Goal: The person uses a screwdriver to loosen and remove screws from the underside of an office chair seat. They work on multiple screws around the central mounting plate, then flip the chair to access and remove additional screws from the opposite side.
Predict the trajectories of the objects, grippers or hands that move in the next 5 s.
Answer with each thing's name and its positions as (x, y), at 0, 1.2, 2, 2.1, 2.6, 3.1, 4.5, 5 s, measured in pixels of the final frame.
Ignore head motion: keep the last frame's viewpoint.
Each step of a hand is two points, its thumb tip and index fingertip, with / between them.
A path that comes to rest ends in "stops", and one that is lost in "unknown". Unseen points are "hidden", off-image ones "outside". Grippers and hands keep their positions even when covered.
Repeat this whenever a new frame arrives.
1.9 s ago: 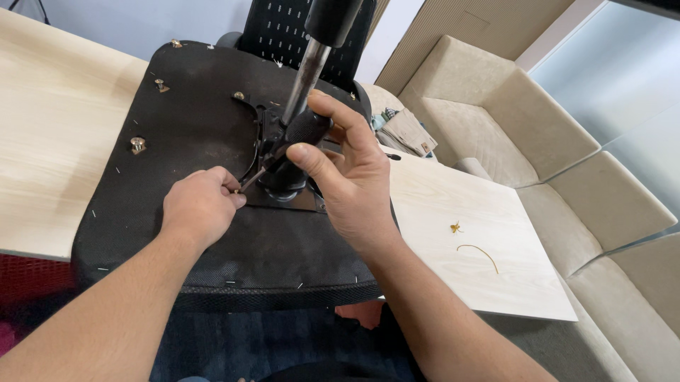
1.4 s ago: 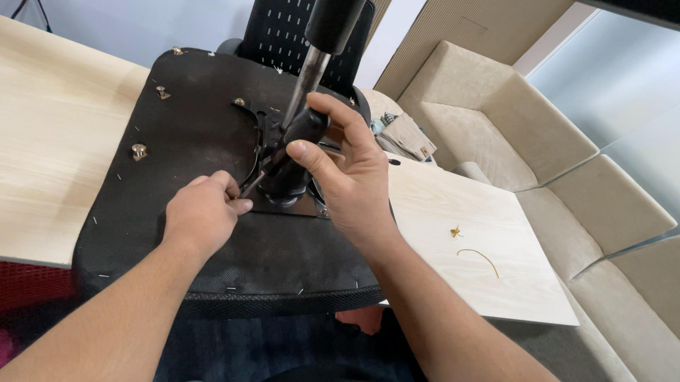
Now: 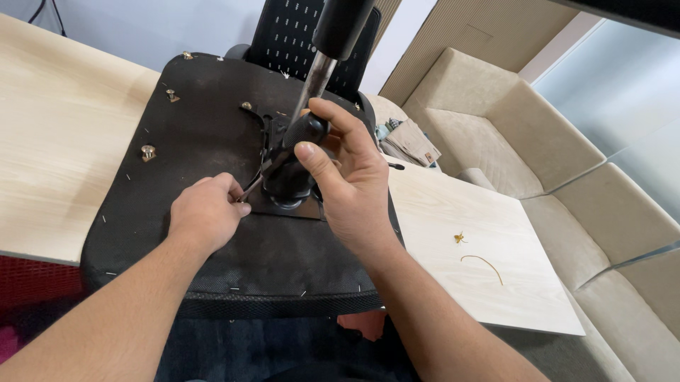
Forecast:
black-handled screwdriver: (287, 152) (299, 156) (302, 158) (302, 158) (298, 158) (301, 161) (291, 158) (295, 161)
right hand: (299, 150)/(310, 109) (315, 151)/(323, 110) (322, 149)/(335, 114) (325, 148)/(337, 111) (310, 150)/(328, 101) (321, 160)/(341, 115) (307, 151)/(322, 112) (321, 154)/(331, 113)

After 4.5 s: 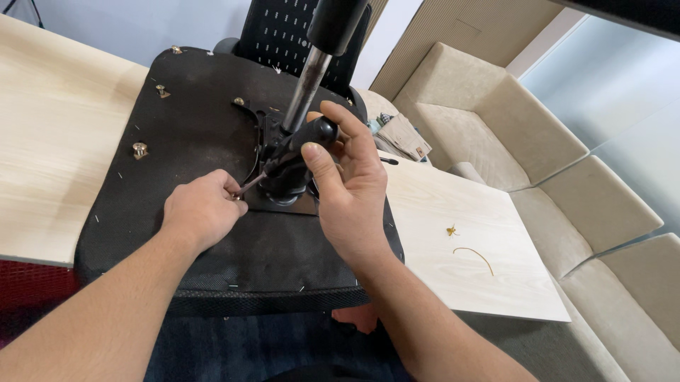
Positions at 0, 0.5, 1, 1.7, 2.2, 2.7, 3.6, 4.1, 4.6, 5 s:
black-handled screwdriver: (291, 154) (295, 157) (309, 161) (376, 166) (395, 168) stops
silver screw: (236, 196) (237, 199) (234, 194) hidden hidden (219, 184) stops
left hand: (245, 206)/(236, 196) (245, 211)/(241, 198) (240, 203)/(235, 195) (213, 196)/(216, 180) (237, 201)/(232, 177) (306, 227)/(324, 197) (307, 232)/(326, 196) (316, 228)/(324, 194) (317, 229)/(326, 196) (322, 224)/(324, 196)
right hand: (308, 147)/(321, 107) (321, 150)/(330, 109) (350, 150)/(358, 117) (428, 158)/(441, 136) (438, 155)/(451, 133) (443, 150)/(456, 129) (434, 143)/(445, 123) (429, 141)/(440, 119) (429, 144)/(437, 121) (435, 145)/(443, 121)

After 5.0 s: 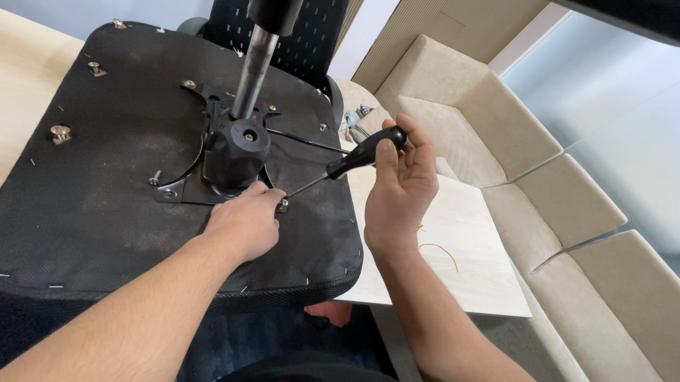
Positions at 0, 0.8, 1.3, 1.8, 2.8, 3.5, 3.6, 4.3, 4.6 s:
black-handled screwdriver: (348, 162) (351, 162) (329, 151) (328, 153) (319, 158) (322, 160) stops
left hand: (273, 222)/(279, 192) (279, 198)/(283, 195) (280, 198)/(282, 198) (280, 203)/(278, 200) (287, 182)/(300, 173) (332, 176)/(322, 151) (325, 173)/(323, 152) (324, 180)/(319, 163) (322, 178)/(321, 162)
right hand: (387, 144)/(398, 118) (390, 146)/(401, 122) (360, 136)/(353, 108) (361, 135)/(350, 107) (350, 143)/(347, 109) (342, 144)/(350, 113) (347, 140)/(350, 112) (360, 140)/(362, 114) (357, 143)/(364, 116)

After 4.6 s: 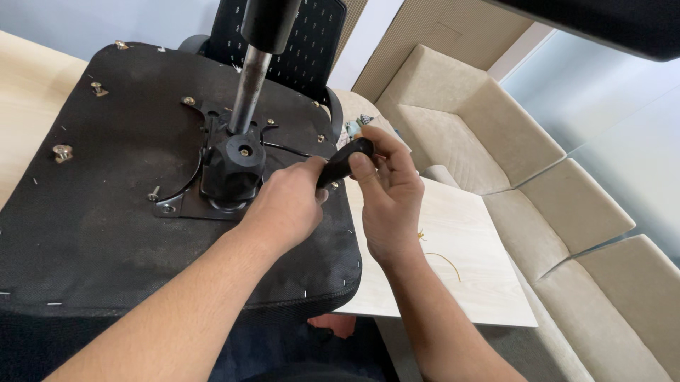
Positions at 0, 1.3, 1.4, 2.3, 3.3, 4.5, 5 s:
right hand: (356, 156)/(362, 130) (351, 157)/(358, 133) (353, 155)/(355, 130) (362, 153)/(358, 132) (363, 154)/(361, 131) (355, 154)/(355, 130) (371, 162)/(371, 140)

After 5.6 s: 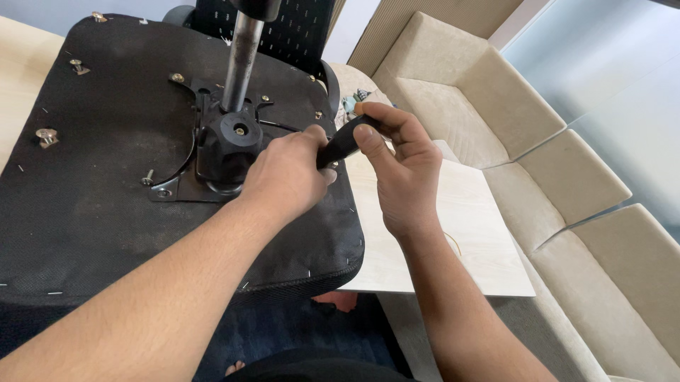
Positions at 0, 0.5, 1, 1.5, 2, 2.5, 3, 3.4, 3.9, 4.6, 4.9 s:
left hand: (330, 174)/(321, 157) (335, 169)/(320, 149) (325, 176)/(307, 150) (323, 176)/(306, 153) (323, 179)/(307, 152) (329, 178)/(308, 153) (330, 184)/(309, 160) (330, 180)/(309, 158) (324, 178)/(306, 150) (326, 171)/(318, 148) (327, 176)/(311, 156)
right hand: (361, 132)/(363, 112) (356, 129)/(359, 105) (350, 131)/(349, 106) (346, 131)/(350, 105) (342, 137)/(350, 107) (343, 134)/(351, 101) (348, 135)/(355, 110) (344, 138)/(352, 109) (338, 140)/(344, 106) (350, 134)/(350, 103) (348, 137)/(355, 104)

